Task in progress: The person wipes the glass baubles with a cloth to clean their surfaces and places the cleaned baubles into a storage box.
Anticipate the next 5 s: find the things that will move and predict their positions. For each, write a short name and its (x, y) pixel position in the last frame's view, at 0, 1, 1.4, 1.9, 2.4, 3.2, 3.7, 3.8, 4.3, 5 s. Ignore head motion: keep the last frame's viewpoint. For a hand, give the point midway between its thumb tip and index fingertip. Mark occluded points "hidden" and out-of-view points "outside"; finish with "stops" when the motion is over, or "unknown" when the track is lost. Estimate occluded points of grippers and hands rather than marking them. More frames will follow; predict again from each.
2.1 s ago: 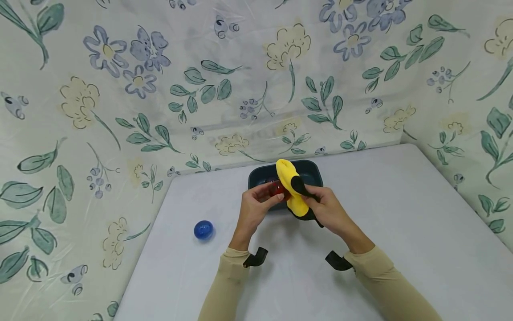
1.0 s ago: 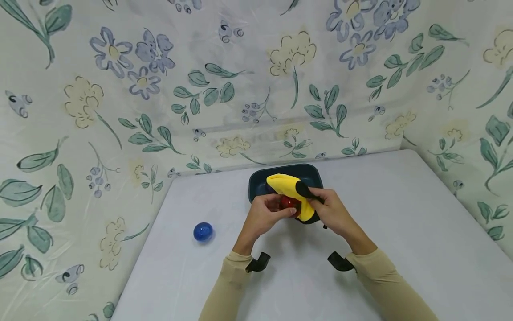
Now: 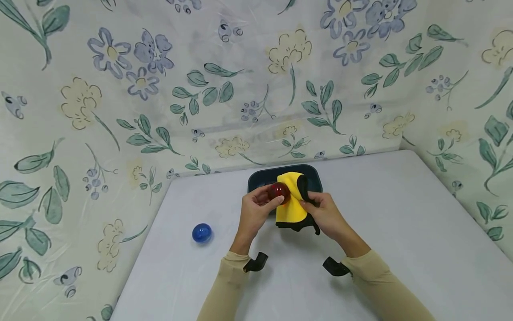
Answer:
red glass bauble: (279, 193) (282, 199) (286, 205) (287, 204) (281, 194) (281, 200) (285, 204) (287, 205) (288, 202) (277, 193)
left hand: (266, 190) (270, 196) (274, 202) (275, 200) (267, 190) (271, 196) (275, 200) (276, 200) (277, 198) (264, 189)

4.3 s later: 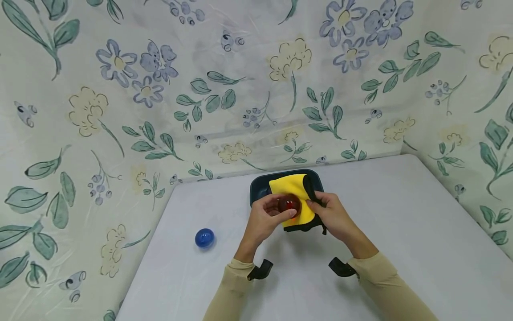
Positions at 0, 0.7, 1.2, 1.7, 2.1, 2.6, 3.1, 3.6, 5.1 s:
red glass bauble: (289, 206) (279, 197) (278, 197) (283, 203) (288, 208) (291, 210) (288, 205) (278, 199) (290, 208)
left hand: (279, 202) (266, 193) (264, 194) (270, 200) (277, 205) (280, 206) (275, 201) (265, 196) (280, 204)

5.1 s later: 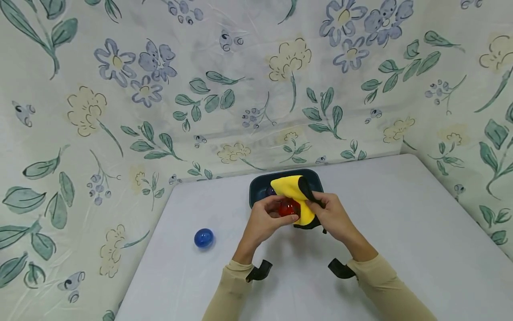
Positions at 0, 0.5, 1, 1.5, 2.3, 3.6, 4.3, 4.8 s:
red glass bauble: (289, 209) (285, 202) (278, 198) (280, 202) (288, 208) (277, 199) (284, 205) (287, 208)
left hand: (279, 204) (273, 197) (265, 193) (272, 196) (280, 201) (265, 193) (272, 199) (276, 200)

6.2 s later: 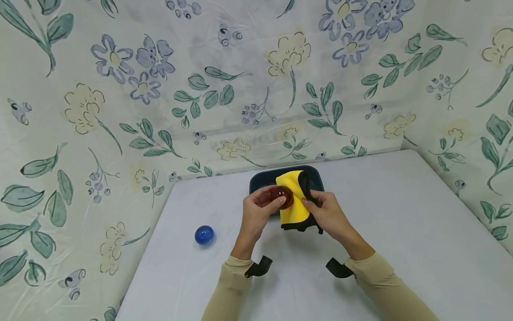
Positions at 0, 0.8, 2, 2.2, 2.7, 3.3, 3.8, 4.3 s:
red glass bauble: (282, 197) (276, 192) (277, 182) (282, 184) (289, 191) (293, 192) stops
yellow cloth with black trim: (297, 200) (297, 203) (325, 183) (327, 182) stops
left hand: (268, 191) (261, 186) (264, 178) (270, 181) (276, 187) (280, 191) stops
right hand: (286, 196) (289, 195) (322, 174) (325, 173) stops

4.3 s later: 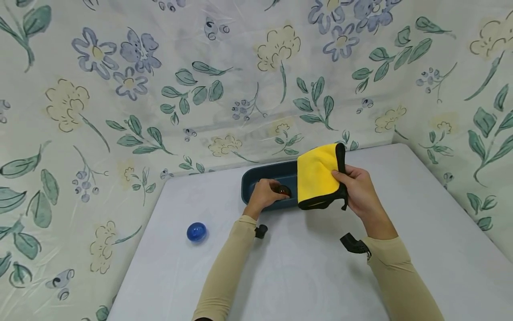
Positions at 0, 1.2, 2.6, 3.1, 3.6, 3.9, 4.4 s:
red glass bauble: (284, 192) (292, 184) (292, 184) (292, 184) hidden hidden hidden
blue glass bauble: (196, 232) (196, 232) (198, 235) (211, 221) (229, 202) (242, 193) (266, 190)
yellow cloth with black trim: (321, 177) (319, 177) (319, 178) (317, 178) (314, 180) (310, 182) (302, 185)
left hand: (271, 190) (196, 196) (187, 229) (201, 217) (218, 199) (231, 192) (253, 188)
right hand: (318, 167) (317, 168) (316, 168) (315, 169) (310, 170) (306, 173) (295, 178)

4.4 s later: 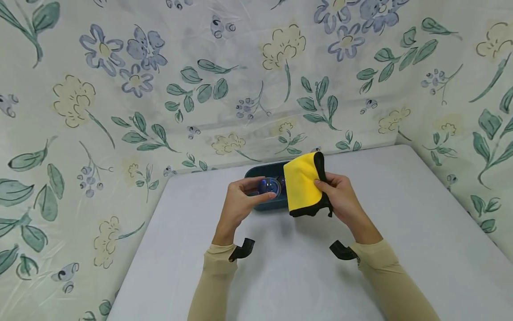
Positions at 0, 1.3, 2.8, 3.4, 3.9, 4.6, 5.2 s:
blue glass bauble: (269, 188) (285, 196) (277, 186) (285, 189) (289, 194) (278, 188) (281, 187)
yellow cloth with black trim: (305, 184) (294, 188) stops
left hand: (257, 186) (273, 190) (263, 182) (272, 185) (276, 189) (266, 184) (268, 184)
right hand: (299, 177) (285, 183) (282, 184) (288, 183) (288, 184) (281, 186) (287, 186)

